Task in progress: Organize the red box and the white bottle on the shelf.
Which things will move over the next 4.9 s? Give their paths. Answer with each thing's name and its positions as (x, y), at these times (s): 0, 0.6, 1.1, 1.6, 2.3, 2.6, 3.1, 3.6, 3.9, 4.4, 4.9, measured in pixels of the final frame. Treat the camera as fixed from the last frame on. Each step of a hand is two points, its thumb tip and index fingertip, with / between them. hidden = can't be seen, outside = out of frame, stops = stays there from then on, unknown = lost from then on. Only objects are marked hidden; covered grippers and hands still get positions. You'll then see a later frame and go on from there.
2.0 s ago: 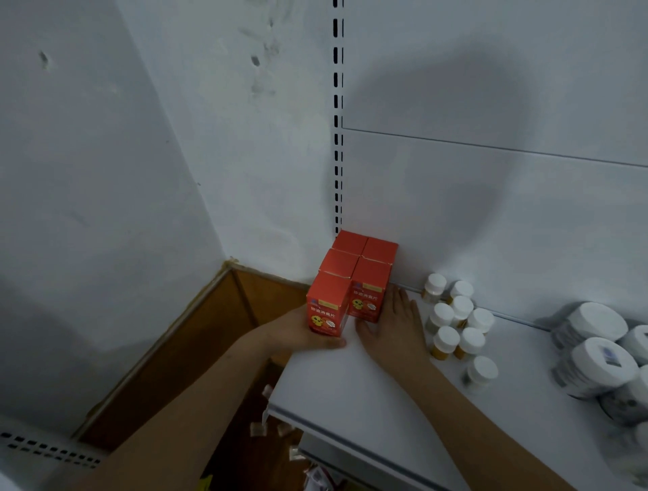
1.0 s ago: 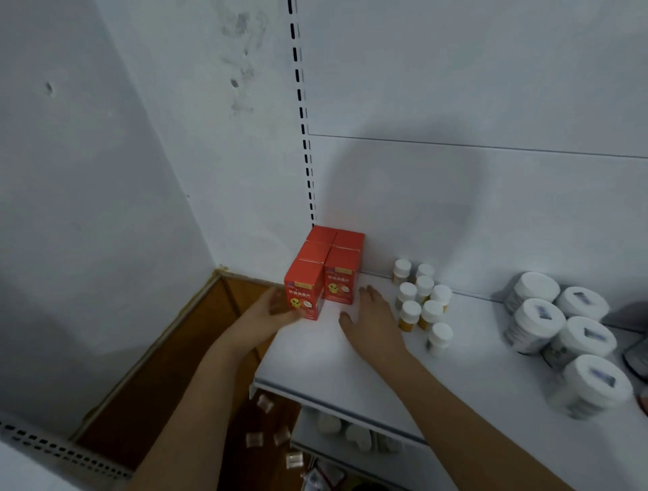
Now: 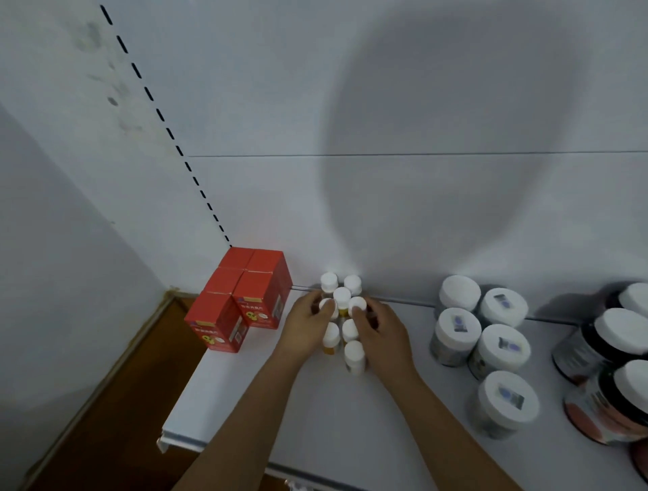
left hand: (330, 300)/(339, 294) (338, 297)/(343, 286) (338, 302)/(347, 284) (326, 349)/(325, 319) (331, 332)/(332, 312) (316, 331)/(315, 318) (338, 360)/(338, 333) (337, 349)/(319, 311) (337, 352)/(319, 306) (348, 359)/(333, 299) (336, 356)/(334, 301)
right hand: (355, 307)/(351, 309) (360, 310)/(368, 297) (361, 306)/(355, 289) (358, 346)/(365, 320) (358, 344)/(361, 321) (338, 364)/(357, 327) (345, 367)/(354, 347) (362, 355)/(371, 346) (356, 356)/(367, 339) (352, 356)/(379, 321) (354, 356)/(376, 322)

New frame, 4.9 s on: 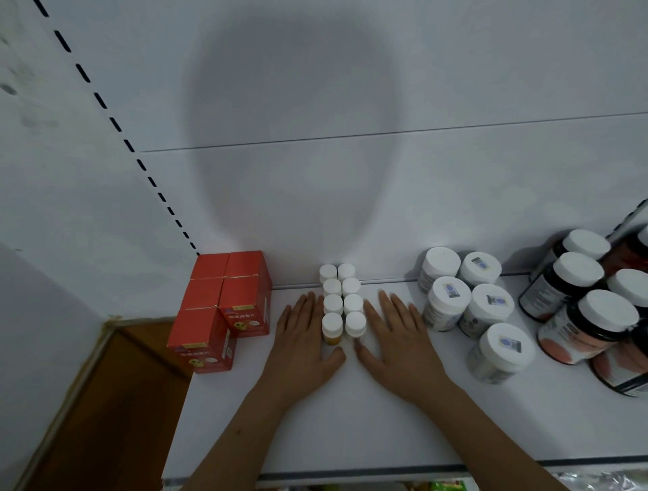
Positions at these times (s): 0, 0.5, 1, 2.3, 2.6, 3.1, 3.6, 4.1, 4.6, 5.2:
bunch of wide white jars: (474, 307) (474, 307) (474, 307) (474, 307) (470, 305) (453, 303) (458, 301) (449, 295) (443, 295) (443, 295)
left hand: (341, 347)/(324, 293) (339, 347)/(320, 294) (339, 343)/(320, 294) (442, 352)/(426, 304) (457, 332)/(433, 282) (444, 320)/(415, 271) (440, 322)/(412, 275) (440, 324)/(415, 279) (419, 351)/(397, 315) (583, 388)/(570, 328)
right hand: (356, 343)/(368, 305) (353, 341)/(358, 288) (349, 339)/(358, 287) (534, 324)/(547, 289) (505, 279)/(474, 285) (479, 263)/(449, 275) (480, 363)/(509, 316) (451, 353)/(477, 310) (473, 378)/(506, 327) outside

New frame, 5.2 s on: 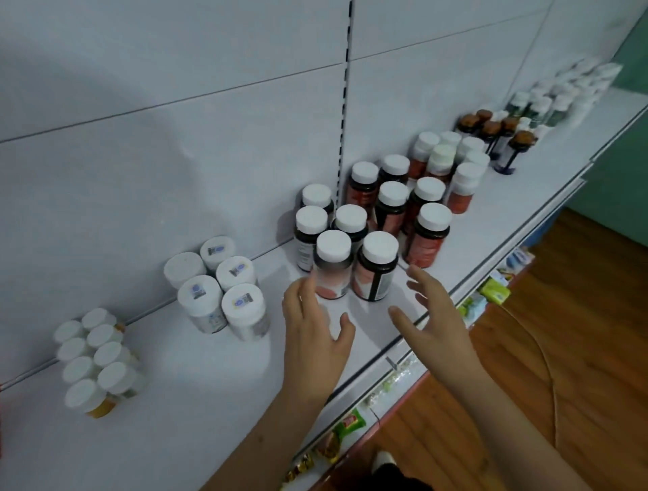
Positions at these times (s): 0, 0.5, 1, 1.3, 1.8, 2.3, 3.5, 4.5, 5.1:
bunch of dark bottles with white caps and pink-white labels: (342, 243) (336, 236) (334, 230) (333, 231) (336, 232) (336, 233) (329, 235) stops
left hand: (341, 315)/(315, 273) (340, 285)/(314, 273) (336, 263)/(309, 250) (334, 270)/(311, 257) (367, 271)/(320, 248) (358, 280)/(330, 257) (355, 282)/(327, 259) (431, 267)/(415, 242) (432, 241)/(386, 210)
right hand: (389, 306)/(407, 264) (359, 284)/(356, 243) (354, 278)/(360, 219) (344, 284)/(363, 218) (363, 282)/(364, 251) (367, 294)/(358, 263) (352, 205)/(333, 207) (477, 227)/(470, 212) (414, 214)/(408, 187)

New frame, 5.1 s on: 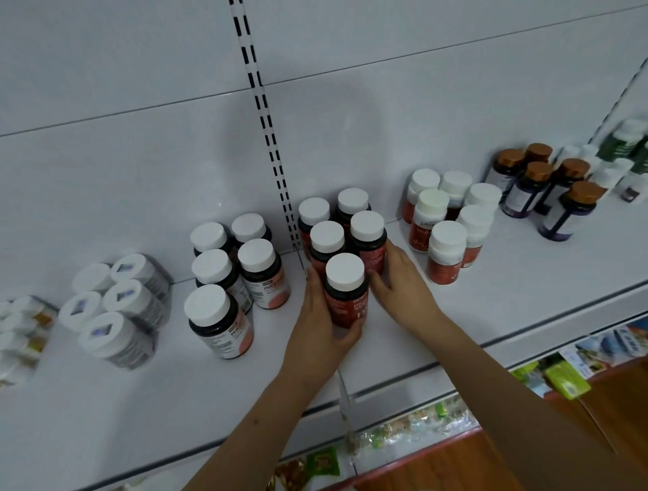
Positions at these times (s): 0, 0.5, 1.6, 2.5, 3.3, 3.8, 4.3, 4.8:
bunch of dark bottles with white caps and red Fe labels: (342, 248) (340, 246) (342, 245) (358, 241) (348, 241) stops
bunch of white bottles with red labels: (449, 219) (449, 219) (449, 219) (449, 219) (449, 219) (444, 222) (435, 224) (429, 223)
left hand: (364, 315)/(318, 261) (358, 315)/(317, 264) (362, 308)/(322, 273) (377, 293)/(333, 265) (382, 294)/(325, 264) (465, 274)/(423, 236) (468, 263)/(445, 222) (481, 255)/(446, 213)
right hand: (368, 271)/(371, 237) (364, 269)/(369, 234) (372, 287)/(384, 253) (395, 249)/(395, 206) (367, 235)/(365, 195) (498, 183)/(499, 164) (489, 204)/(486, 175) (470, 190)/(443, 196)

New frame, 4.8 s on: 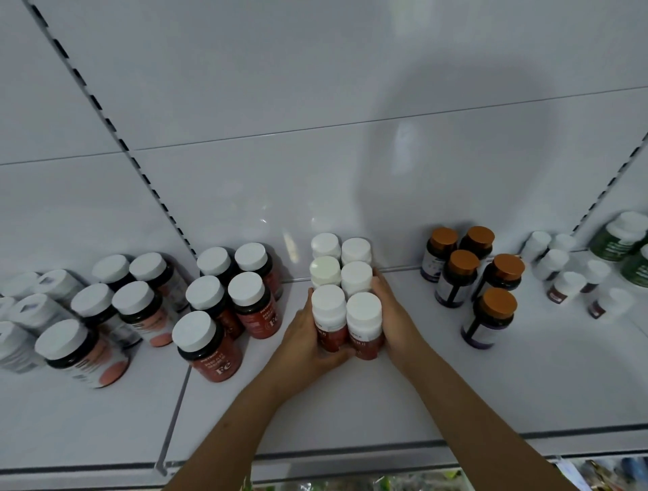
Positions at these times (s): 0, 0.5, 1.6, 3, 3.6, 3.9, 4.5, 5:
bunch of dark bottles with orange caps: (473, 280) (473, 280) (473, 280) (473, 280) (473, 280) (473, 275) (461, 267) (442, 267)
left hand: (359, 347)/(340, 290) (351, 334)/(328, 285) (358, 339)/(332, 277) (330, 386)/(314, 365) (501, 351)/(469, 308) (500, 332)/(483, 308) (488, 312)/(444, 264) (471, 316)/(438, 286)
right hand: (364, 271)/(360, 267) (376, 263)/(359, 273) (343, 330)/(355, 269) (413, 251)/(413, 235) (523, 283)/(532, 255) (483, 282)/(487, 274) (475, 274)/(471, 237) (451, 280)/(457, 237)

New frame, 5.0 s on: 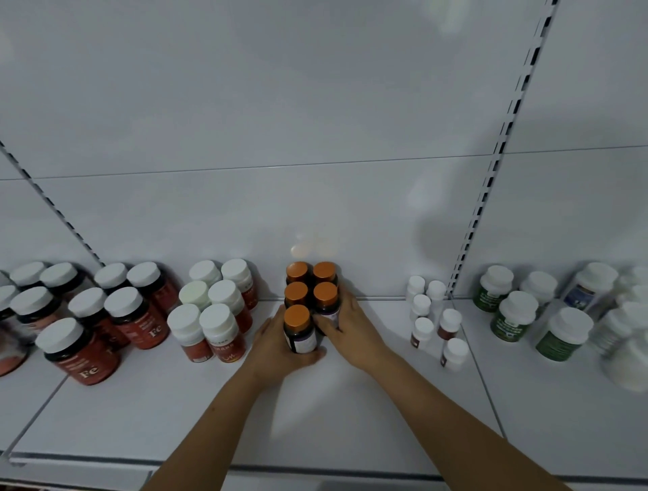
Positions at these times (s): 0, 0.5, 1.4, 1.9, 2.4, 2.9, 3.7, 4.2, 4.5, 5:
bunch of tiny white bottles with dark red labels: (435, 318) (435, 318) (432, 309) (418, 302) (387, 304) (397, 302) stops
bunch of white bottles with green labels: (530, 309) (530, 309) (530, 309) (530, 309) (530, 309) (530, 309) (530, 309) (516, 306) (509, 302) (486, 298)
left hand: (325, 350)/(310, 318) (317, 366)/(288, 317) (425, 342)/(405, 299) (419, 332)/(403, 294) (395, 331)/(380, 292) (402, 331)/(381, 291) (486, 367)/(483, 331) (537, 356)/(494, 301) (525, 340)/(485, 289) (498, 331)/(469, 283)
right hand: (311, 313)/(333, 274) (315, 323)/(344, 282) (442, 330)/(458, 302) (429, 317)/(431, 286) (398, 320)/(397, 290) (409, 323)/(415, 288) (571, 364)/(610, 331) (549, 322)/(566, 307) (530, 312)/(540, 285) (513, 305)/(510, 277)

